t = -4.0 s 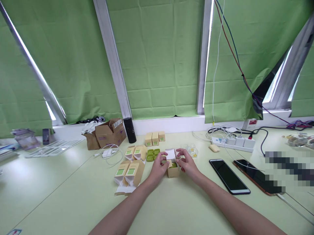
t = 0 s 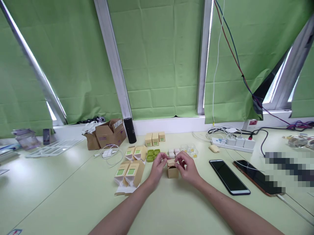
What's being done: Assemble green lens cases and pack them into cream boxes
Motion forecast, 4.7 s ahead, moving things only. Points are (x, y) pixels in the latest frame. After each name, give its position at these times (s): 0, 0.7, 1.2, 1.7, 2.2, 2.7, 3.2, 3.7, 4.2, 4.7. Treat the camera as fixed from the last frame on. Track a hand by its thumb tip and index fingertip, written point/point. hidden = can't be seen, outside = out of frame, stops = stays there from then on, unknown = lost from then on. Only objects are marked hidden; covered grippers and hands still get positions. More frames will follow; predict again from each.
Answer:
cream cardboard box: (173, 170) (173, 170) (172, 169) (172, 169) (173, 168) (173, 167) (173, 164) (175, 164) (173, 156) (166, 141)
left hand: (167, 159)/(167, 158) (171, 162)/(168, 159) (171, 164)/(169, 159) (170, 166)/(169, 159) (169, 161)/(168, 159) (166, 161)/(166, 156) (163, 159)/(163, 157) (174, 168)/(176, 156) (170, 157)/(174, 146) (165, 143)/(168, 135)
right hand: (176, 164)/(177, 164) (177, 167)/(176, 167) (177, 168)/(177, 169) (177, 169)/(178, 170) (181, 167)/(177, 162) (180, 168)/(176, 162) (184, 162)/(182, 161) (183, 166)/(182, 166) stops

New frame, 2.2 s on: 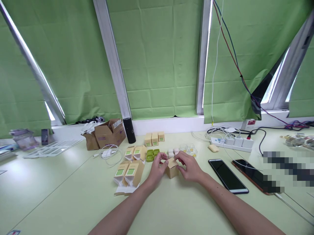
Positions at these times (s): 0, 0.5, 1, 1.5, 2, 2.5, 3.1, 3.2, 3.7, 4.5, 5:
cream cardboard box: (172, 168) (172, 167) (172, 164) (174, 164) (172, 156) (165, 141) (162, 137) stops
left hand: (168, 160)/(167, 159) (165, 160)/(165, 156) (163, 158)/(163, 157) (173, 168)/(175, 156) (170, 157)/(174, 146) (164, 143)/(167, 135) (169, 150)/(168, 144) (169, 150)/(168, 144) (168, 147)/(166, 142) (168, 147)/(166, 139) (158, 154)/(160, 153)
right hand: (180, 167)/(176, 162) (179, 168)/(176, 162) (183, 162)/(181, 161) (183, 166)/(181, 165) stops

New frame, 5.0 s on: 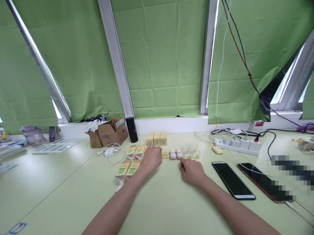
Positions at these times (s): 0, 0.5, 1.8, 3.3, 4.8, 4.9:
green lens case: hidden (159, 158) (174, 158) stops
left hand: (160, 154)/(162, 153) (156, 160)/(157, 163) (166, 163)/(169, 154) (168, 161)/(169, 154) (168, 161)/(170, 163) (169, 162)/(169, 165)
right hand: (183, 168)/(183, 167) (183, 168)/(183, 167) (177, 163)/(176, 154) (176, 163)/(176, 151) (177, 160)/(175, 153) (177, 160)/(175, 153)

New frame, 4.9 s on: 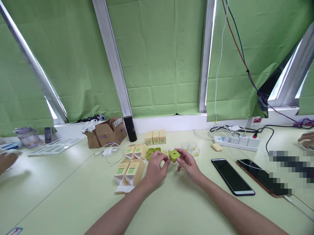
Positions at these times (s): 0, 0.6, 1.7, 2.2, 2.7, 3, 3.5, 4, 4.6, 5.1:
green lens case: (174, 155) (173, 160) (164, 150) (163, 149) (164, 151) (166, 152) (167, 153) (167, 153) (169, 156) (172, 159)
small cream plastic insert: hidden hidden hidden hidden (170, 164) (176, 153) (178, 153) (177, 153) (176, 156) (174, 159)
left hand: (169, 160)/(168, 163) (171, 165)/(175, 153) (165, 154)/(161, 145) (164, 153)/(160, 145) (164, 154)/(161, 146) (166, 155)/(163, 147) (167, 156)/(164, 149) (168, 156)/(164, 148) (171, 160)/(168, 151) (174, 165)/(172, 155)
right hand: (177, 158)/(175, 152) (175, 160)/(172, 155) (171, 167)/(166, 160) (173, 165)/(167, 165) (173, 163)/(168, 164) (177, 154)/(175, 153) (181, 151)/(178, 154) (178, 155)/(177, 152) (177, 157)/(175, 155) (179, 160)/(174, 159)

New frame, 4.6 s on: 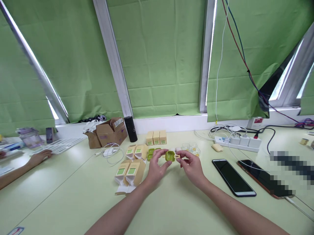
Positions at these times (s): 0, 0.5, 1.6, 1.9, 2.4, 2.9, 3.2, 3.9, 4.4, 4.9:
small cream plastic insert: (177, 156) (175, 159) (175, 161) (175, 161) (174, 160) (173, 159) (172, 158) stops
left hand: (171, 160)/(168, 151) (174, 165)/(172, 155) (176, 167)/(174, 157) (176, 167)/(175, 156) (176, 168)/(175, 157) (176, 166)/(174, 155) (173, 163)/(171, 153) (168, 157)/(169, 157) (170, 159)/(171, 161) (170, 159)/(170, 162)
right hand: (177, 158)/(176, 156) (179, 160)/(174, 159) (180, 161)/(175, 162) (179, 161)/(175, 162) (179, 161)/(175, 164) (179, 162)/(174, 159) (180, 164)/(175, 153) (180, 161)/(176, 151) (179, 163)/(175, 154) (179, 164)/(174, 155)

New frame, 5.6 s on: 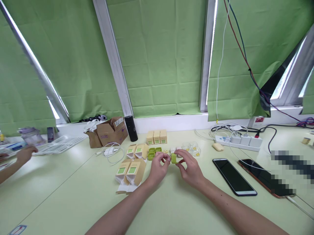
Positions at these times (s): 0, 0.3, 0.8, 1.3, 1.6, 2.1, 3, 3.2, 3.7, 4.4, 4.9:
left hand: (170, 158)/(170, 161) (170, 158)/(170, 161) (168, 157)/(168, 160) (168, 158)/(168, 151) (172, 164)/(173, 152) (172, 162)/(173, 153) (172, 162)/(172, 151) (172, 162)/(172, 152) (172, 162)/(172, 152) (170, 157)/(169, 150) (170, 162)/(172, 150)
right hand: (180, 163)/(174, 154) (180, 163)/(174, 154) (180, 162)/(175, 152) (181, 162)/(175, 150) (180, 163)/(173, 152) (179, 163)/(173, 159) (179, 162)/(172, 159) (179, 162)/(171, 159) (179, 162)/(171, 157) (180, 159)/(175, 154) (178, 155)/(175, 154)

